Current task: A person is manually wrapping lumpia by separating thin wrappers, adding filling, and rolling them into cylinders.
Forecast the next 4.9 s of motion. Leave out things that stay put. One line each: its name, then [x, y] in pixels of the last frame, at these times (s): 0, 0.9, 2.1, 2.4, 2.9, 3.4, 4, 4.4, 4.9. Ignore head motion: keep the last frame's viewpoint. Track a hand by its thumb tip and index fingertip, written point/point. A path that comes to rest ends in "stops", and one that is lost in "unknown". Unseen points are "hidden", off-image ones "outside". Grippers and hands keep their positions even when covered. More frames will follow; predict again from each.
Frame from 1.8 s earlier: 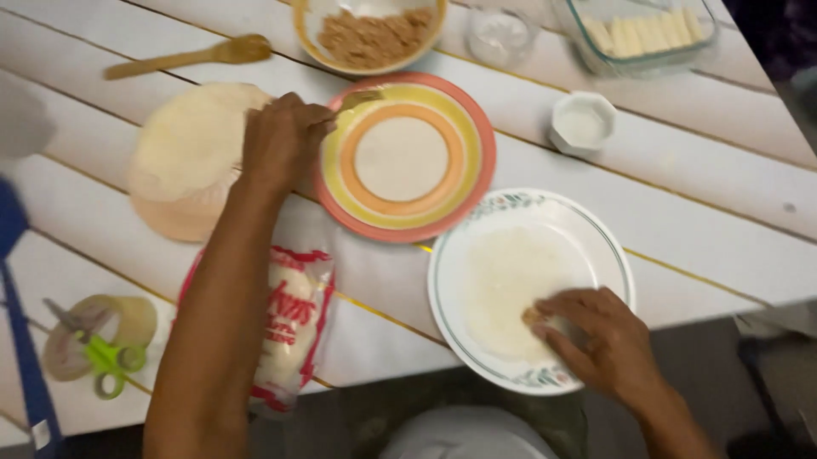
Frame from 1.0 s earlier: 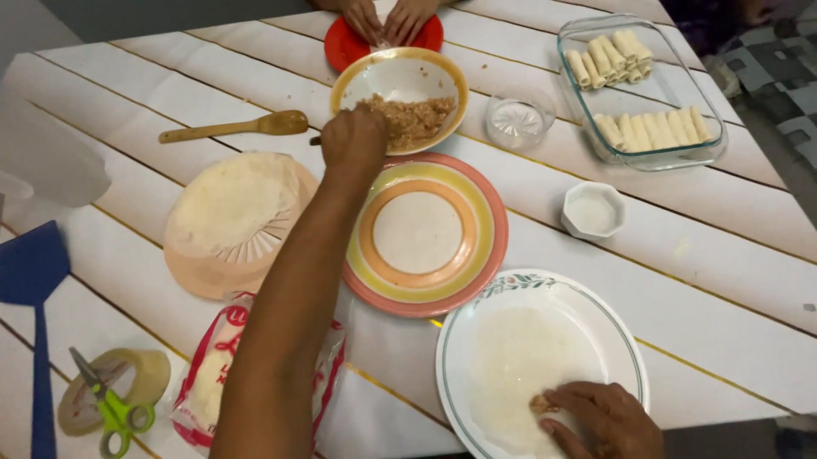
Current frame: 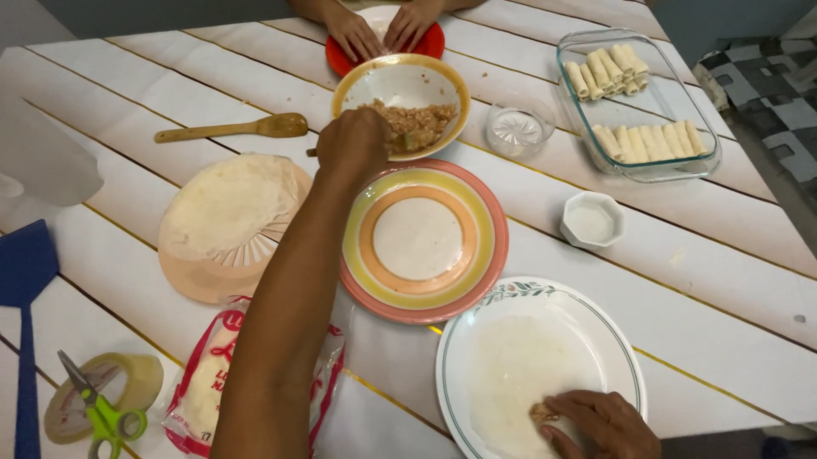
gold metal fork: [357, 147] [355, 152] [468, 444] [463, 445] [460, 436] [379, 284] [368, 291] [371, 285] [386, 265]
log-shaped portion of meat filling: [543, 412] [542, 410] [517, 403] [516, 398] [522, 405] [522, 401] [519, 400] [523, 405] [523, 410]
left hand: [366, 149]/[378, 153] [351, 156]/[363, 148] [470, 419]/[476, 418] [464, 417]/[467, 414] [441, 405]/[444, 409] [367, 289]/[375, 272] [446, 365]/[454, 336] [375, 294]/[372, 278] [366, 259]/[374, 265]
right hand: [544, 416]/[552, 395] [550, 436]/[551, 411] [539, 453]/[534, 432] [533, 450]/[535, 428] [533, 450]/[536, 422] [536, 447]/[539, 414] [533, 442]/[534, 409] [536, 450]/[539, 421] [540, 457]/[544, 419]

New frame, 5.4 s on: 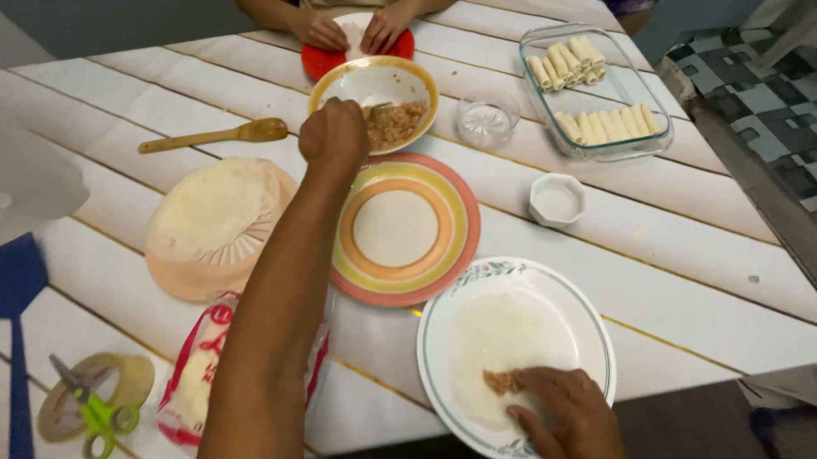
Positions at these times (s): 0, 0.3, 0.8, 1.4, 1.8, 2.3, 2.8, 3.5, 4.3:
gold metal fork: [355, 116] [356, 116] [359, 115] [362, 115] [375, 242] [361, 284] [352, 299] [342, 305] [316, 260]
loose clump of meat filling: hidden hidden hidden [402, 96] [421, 234] [406, 270] [399, 275] [391, 282] [408, 282]
left hand: [343, 127]/[349, 116] [371, 103]/[377, 105] [384, 104]/[388, 106] [344, 135]/[365, 129] [336, 254]/[370, 239] [339, 299]/[352, 292] [329, 315]/[344, 306] [317, 319]/[334, 307] [297, 276]/[305, 270]
right hand: [513, 409]/[518, 375] [510, 403]/[521, 371] [507, 406]/[517, 372] [508, 407]/[517, 373] [510, 420]/[515, 381] [445, 296]/[436, 277] [402, 280]/[400, 275] [395, 277]/[392, 274] [426, 277]/[409, 267]

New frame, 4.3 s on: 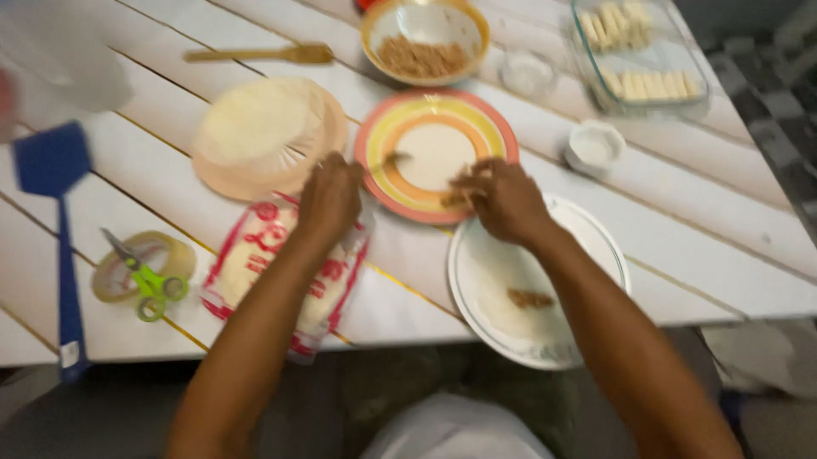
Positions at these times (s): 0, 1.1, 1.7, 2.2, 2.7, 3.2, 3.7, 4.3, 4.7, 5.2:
gold metal fork: [366, 171] [393, 166] stops
left hand: [347, 184]/[355, 180] [509, 316]/[520, 291] [517, 302]/[521, 295] [520, 304]/[522, 298] [518, 303]/[519, 297] [519, 304]/[524, 295] [521, 308]/[521, 298] [518, 299]/[518, 297] [515, 290]/[517, 289] [516, 306]/[527, 295]
right hand: [471, 196]/[456, 186] [588, 297]/[581, 273] [554, 314]/[549, 292] [542, 311]/[538, 296] [534, 303]/[533, 298] stops

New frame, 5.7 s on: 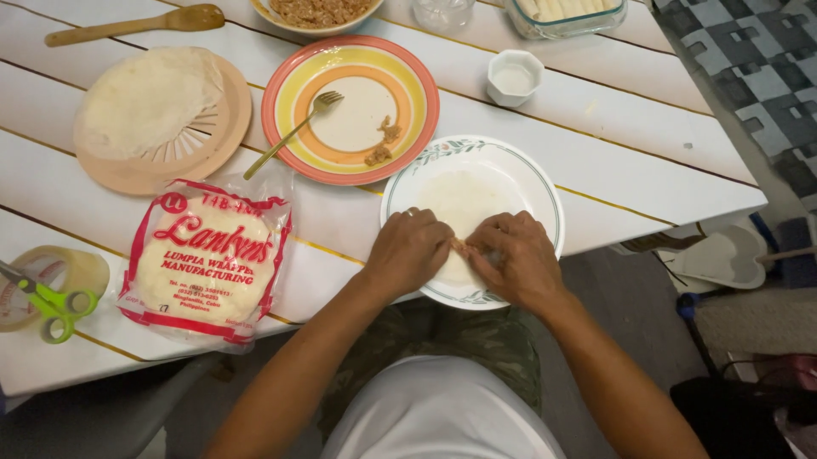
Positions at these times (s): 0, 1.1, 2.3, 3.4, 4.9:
log-shaped portion of meat filling: [461, 247] [467, 248] stops
left hand: [445, 240]/[444, 243] [349, 171]/[364, 164] [469, 250]/[471, 245] [458, 257]/[464, 235] [441, 225]/[449, 213]
right hand: [468, 250]/[468, 249] [468, 260]/[468, 241] [487, 258]/[485, 247] [486, 261]/[487, 238] [560, 217]/[552, 199]

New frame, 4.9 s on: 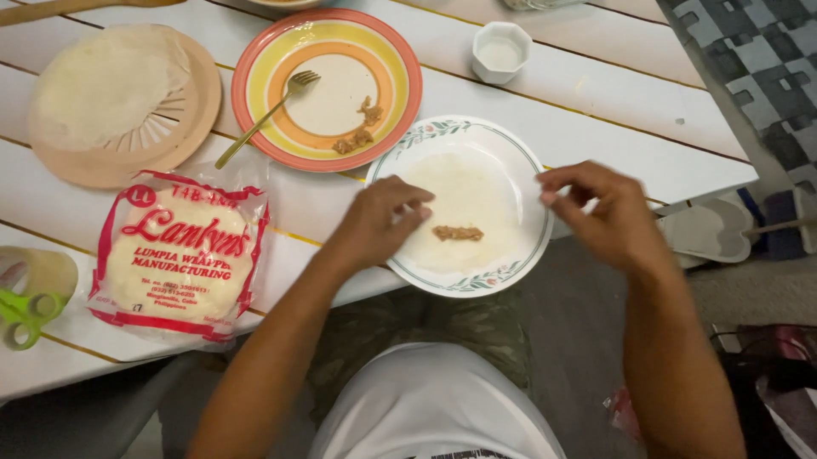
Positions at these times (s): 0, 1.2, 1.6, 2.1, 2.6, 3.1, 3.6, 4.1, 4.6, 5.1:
left hand: [425, 213]/[432, 199] [433, 244]/[438, 236] [433, 242]/[436, 235] [430, 243]/[438, 219] [437, 241]/[441, 231] [442, 238]/[447, 233] [439, 242]/[443, 232] [438, 247]/[444, 234] [432, 247]/[440, 229] [405, 216]/[419, 193]
right hand: [548, 201]/[540, 182] [460, 246]/[453, 229] [455, 238]/[450, 232] [474, 229]/[467, 219] [466, 241]/[461, 230] [462, 246]/[457, 234] [490, 245]/[478, 228] [475, 249]/[470, 225] [475, 248]/[470, 222] [544, 192]/[536, 167]

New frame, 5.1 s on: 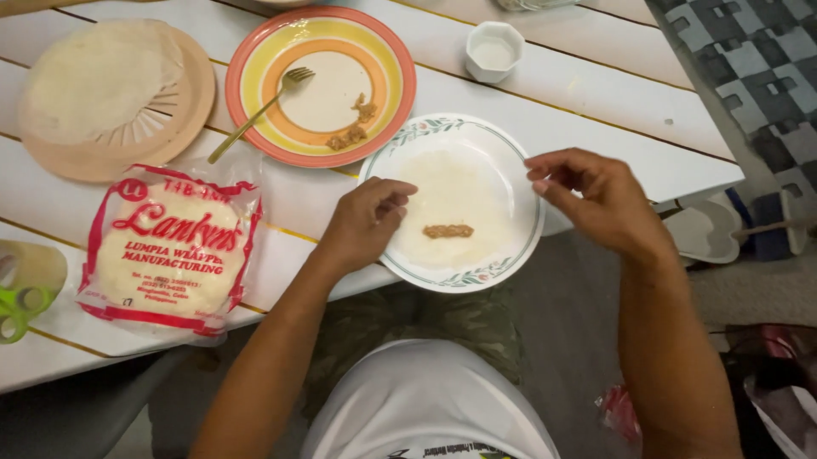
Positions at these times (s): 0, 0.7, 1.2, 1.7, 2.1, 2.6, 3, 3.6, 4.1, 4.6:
left hand: [399, 212]/[414, 189] [401, 213]/[412, 200] [429, 243]/[430, 233] [427, 240]/[431, 231] [428, 234]/[431, 229] [428, 243]/[435, 222] [424, 235]/[433, 223] [434, 241]/[437, 229] [428, 244]/[432, 222] [385, 234]/[393, 217]
right hand: [536, 188]/[529, 163] [478, 239]/[471, 216] [448, 246]/[445, 230] [446, 240]/[442, 229] [460, 245]/[454, 225] [455, 244]/[450, 223] [471, 229]/[466, 211] [465, 242]/[461, 226] [468, 248]/[460, 214] [515, 207]/[510, 194]

